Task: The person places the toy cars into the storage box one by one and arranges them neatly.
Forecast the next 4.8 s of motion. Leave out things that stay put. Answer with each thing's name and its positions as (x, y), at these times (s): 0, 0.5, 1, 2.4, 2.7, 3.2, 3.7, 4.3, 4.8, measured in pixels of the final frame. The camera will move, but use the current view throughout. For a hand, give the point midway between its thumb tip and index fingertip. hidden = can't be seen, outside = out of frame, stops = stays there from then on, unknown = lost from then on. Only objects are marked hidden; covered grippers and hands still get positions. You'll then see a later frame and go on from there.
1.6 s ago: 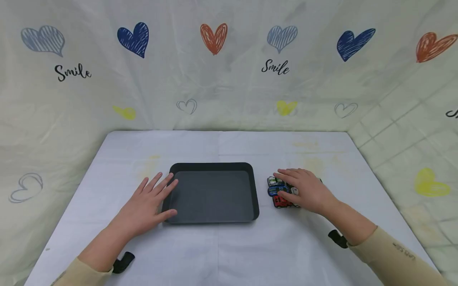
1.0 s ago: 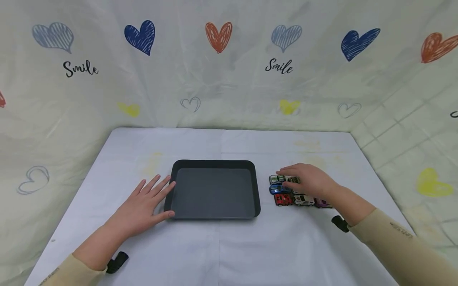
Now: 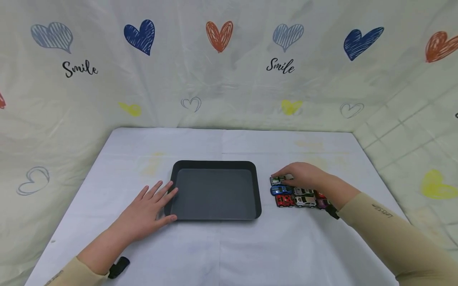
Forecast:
white and green toy car: (278, 180) (279, 179) (277, 177) (252, 167) (235, 167) (215, 169) (201, 174) (193, 176) (189, 176)
right hand: (284, 182) (283, 180) (281, 178) (255, 167) (239, 166) (218, 168) (203, 176) (195, 177) (192, 177)

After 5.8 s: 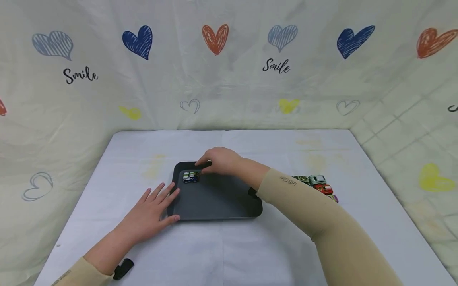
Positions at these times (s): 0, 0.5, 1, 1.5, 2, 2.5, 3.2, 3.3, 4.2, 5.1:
blue toy car: (279, 188) (279, 188) (279, 188) (280, 188) (280, 187) (278, 183) (266, 172) (263, 172) (218, 172) (193, 191)
right hand: (205, 170) (238, 167) (279, 183) (287, 188) (286, 189) (284, 184) (272, 173) (270, 173) (223, 173) (197, 191)

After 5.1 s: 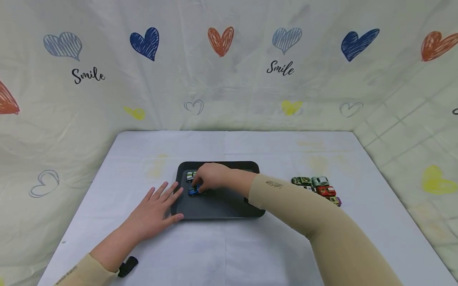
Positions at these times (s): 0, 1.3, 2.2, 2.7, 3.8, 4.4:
right hand: (201, 191) (195, 190) (213, 177) (256, 176) (293, 201) (291, 199)

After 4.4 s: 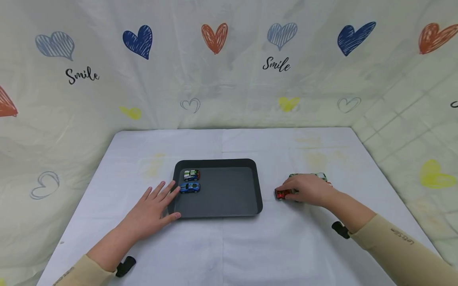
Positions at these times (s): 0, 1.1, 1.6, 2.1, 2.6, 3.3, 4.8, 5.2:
red toy car: (284, 194) (235, 177) (211, 191) (204, 202) (199, 203) (188, 201) stops
right hand: (288, 196) (239, 181) (213, 194) (205, 205) (202, 206) (192, 203) (212, 185) (253, 177)

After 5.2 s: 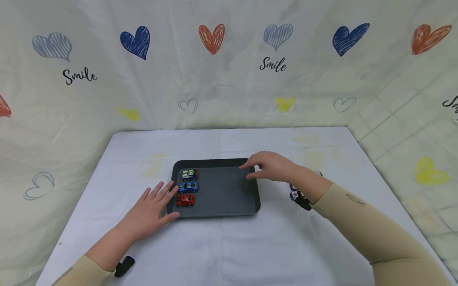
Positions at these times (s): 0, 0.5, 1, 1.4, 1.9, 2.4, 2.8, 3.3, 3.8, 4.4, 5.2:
green camouflage toy car: (296, 176) (296, 176) (296, 176) (296, 175) (294, 171) (279, 163) (251, 159) (224, 163) (213, 171) stops
right hand: (251, 176) (299, 171) (300, 176) (299, 177) (299, 174) (284, 165) (256, 160) (228, 165) (216, 173) (215, 176) (220, 164)

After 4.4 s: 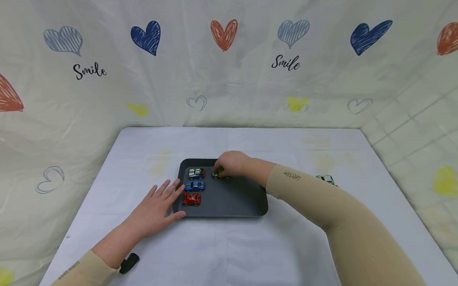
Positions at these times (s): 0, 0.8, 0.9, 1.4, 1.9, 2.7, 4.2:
white and black toy car: (309, 189) (309, 189) (309, 189) (309, 189) (309, 189) (308, 188) (256, 173)
right hand: (222, 175) (228, 164) (232, 163) (270, 171) (308, 186) (316, 190) (263, 175)

